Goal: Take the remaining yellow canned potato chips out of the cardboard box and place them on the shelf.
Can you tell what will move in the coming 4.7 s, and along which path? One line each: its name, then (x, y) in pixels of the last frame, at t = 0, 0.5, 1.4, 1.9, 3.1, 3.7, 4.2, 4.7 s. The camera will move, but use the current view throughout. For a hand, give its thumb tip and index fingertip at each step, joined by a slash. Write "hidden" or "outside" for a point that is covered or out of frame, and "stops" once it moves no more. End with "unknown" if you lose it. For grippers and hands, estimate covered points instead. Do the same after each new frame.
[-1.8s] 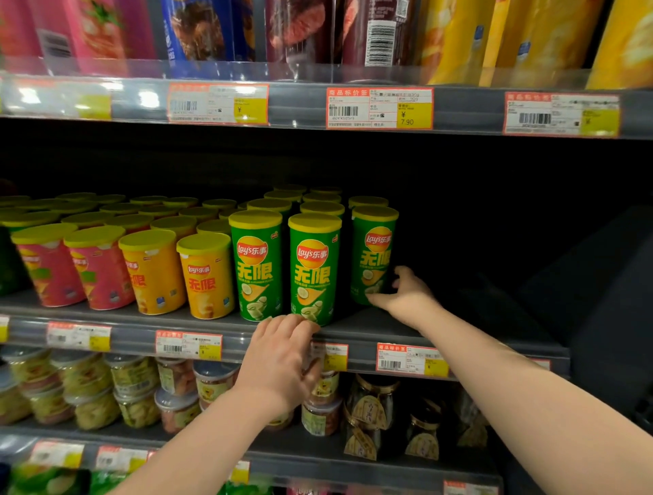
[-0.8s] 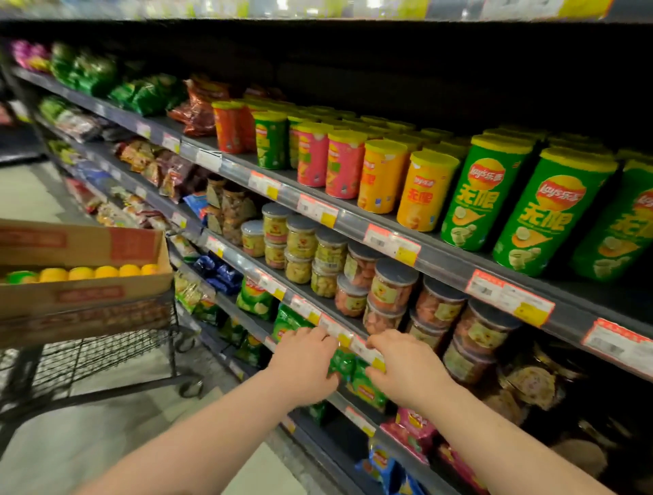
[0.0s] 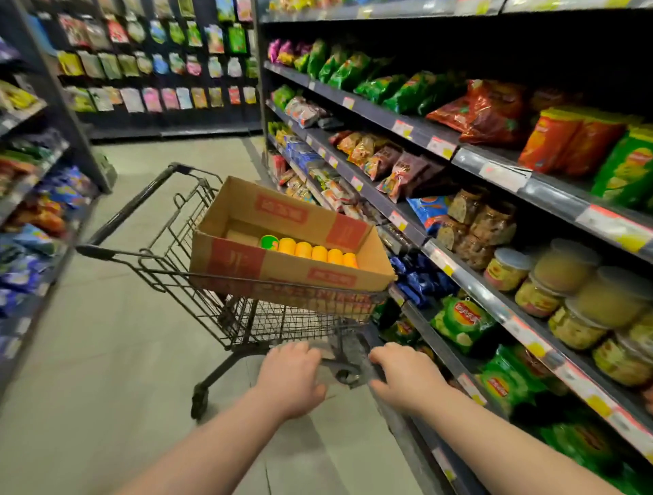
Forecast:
green Lay's chip can: (269, 243) (269, 243) (269, 243) (269, 246) (282, 245) (339, 228) (402, 312) (513, 477)
yellow Lay's chip can: (287, 246) (287, 246) (287, 246) (287, 246) (302, 243) (358, 229) (428, 338) outside
left hand: (328, 380)/(318, 355) (281, 295)/(272, 288) (283, 235)/(278, 230) (273, 252)/(263, 242) (291, 246)/(281, 243) (345, 233)/(342, 220) (407, 325)/(412, 296) outside/(541, 452)
right hand: (366, 372)/(368, 358) (310, 286)/(310, 277) (306, 237)/(306, 235) (290, 253)/(292, 252) (296, 243)/(309, 246) (348, 228)/(368, 237) (419, 340)/(444, 349) outside

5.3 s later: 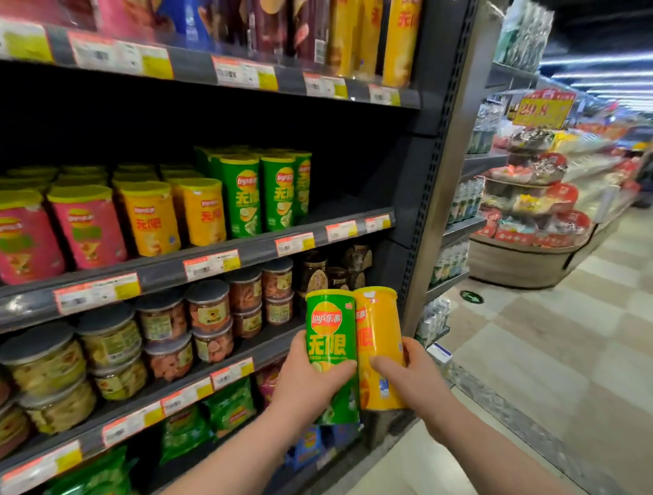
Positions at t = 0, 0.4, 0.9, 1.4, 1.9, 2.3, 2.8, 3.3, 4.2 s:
green Lay's chip can: (333, 355) (331, 291) (351, 232) (359, 212) (338, 197) (347, 179) (332, 179) (318, 187) (319, 185)
yellow Lay's chip can: (380, 348) (367, 289) (367, 208) (350, 180) (330, 178) (340, 167) (340, 167) (340, 167) (324, 175)
left hand: (353, 361)/(322, 330) (347, 299)/(319, 276) (360, 240)/(332, 230) (352, 226)/(339, 213) (337, 208)/(306, 191) (347, 193)/(324, 173) (340, 208)/(316, 190) (319, 230)/(316, 224) (318, 231)/(315, 226)
right hand: (369, 357)/(384, 339) (361, 295)/(372, 282) (364, 215)/(365, 206) (347, 189)/(349, 177) (331, 190)/(328, 174) (334, 171)/(332, 169) (321, 190)/(320, 176) (314, 211)/(309, 192) (320, 195)/(322, 186)

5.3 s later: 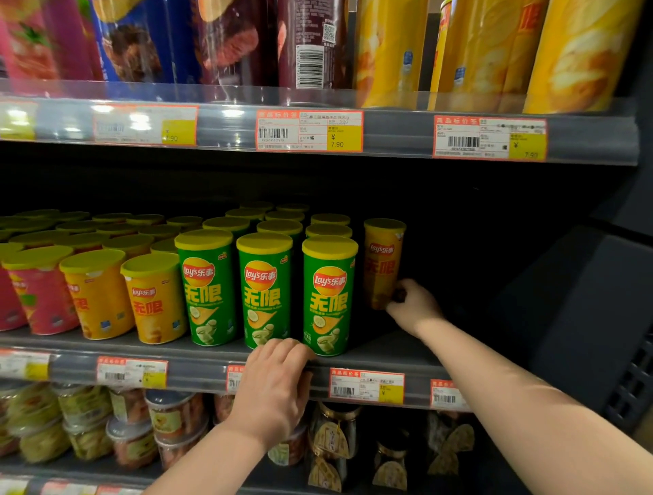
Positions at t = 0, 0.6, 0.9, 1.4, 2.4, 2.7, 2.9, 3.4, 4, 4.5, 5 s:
left hand: (310, 374)/(312, 362) (292, 485)/(297, 430) outside/(249, 471) outside unknown
right hand: (382, 301)/(390, 284) (326, 417)/(321, 391) outside/(279, 460) outside outside outside outside outside outside outside outside

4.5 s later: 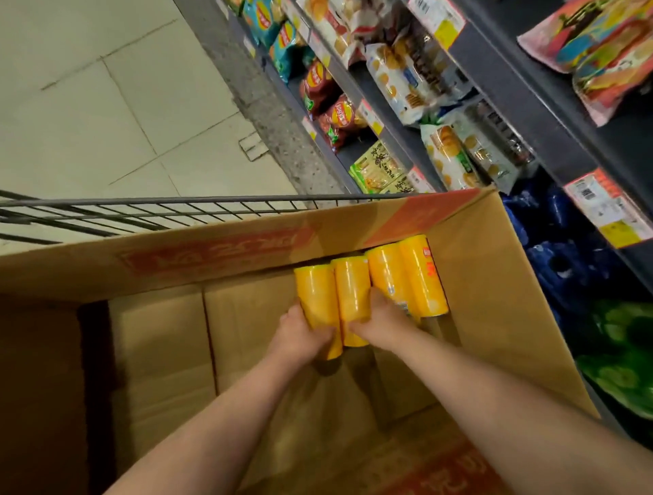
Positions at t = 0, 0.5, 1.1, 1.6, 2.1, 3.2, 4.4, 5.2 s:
yellow Lay's chip can: (318, 309) (318, 321) (390, 331) outside outside hidden hidden hidden
yellow Lay's chip can: (354, 300) (355, 312) (446, 330) outside hidden hidden hidden hidden
left hand: (332, 325)/(303, 301) (336, 333)/(301, 310) (416, 355)/(383, 307) outside/(599, 458) unknown
right hand: (346, 321)/(367, 293) (340, 321)/(368, 302) (431, 335)/(454, 315) outside unknown

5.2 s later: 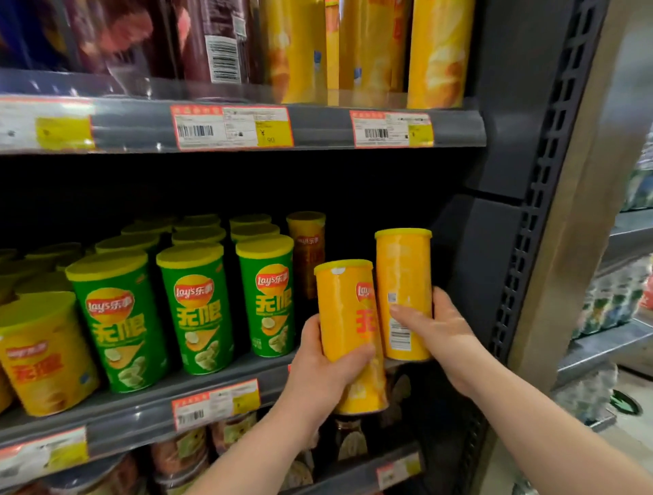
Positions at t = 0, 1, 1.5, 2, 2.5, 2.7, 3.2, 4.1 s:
yellow Lay's chip can: (351, 336) (347, 317) (362, 283) (325, 274) (314, 263) stops
yellow Lay's chip can: (405, 294) (360, 255) (376, 236) (376, 236) (376, 236) (376, 236) (365, 250) (358, 256)
left hand: (377, 348)/(344, 313) (370, 333)/(330, 297) (384, 301)/(339, 264) (346, 386)/(337, 362) (346, 377)/(340, 359) (348, 381)/(340, 359) (348, 376)/(340, 358) (348, 368)/(341, 360)
right hand: (387, 302)/(408, 282) (351, 276)/(365, 255) (373, 290)/(354, 265) (318, 303)/(338, 268) (315, 290)/(321, 268) (318, 287)/(328, 262) (340, 269)/(375, 246) (344, 286)/(354, 263)

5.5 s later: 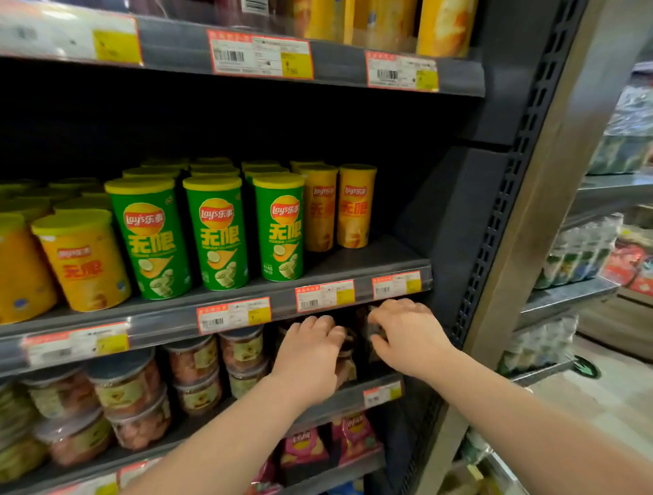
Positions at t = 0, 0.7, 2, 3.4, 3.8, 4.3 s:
left hand: (347, 355)/(346, 321) outside unknown
right hand: (369, 330)/(365, 315) outside unknown

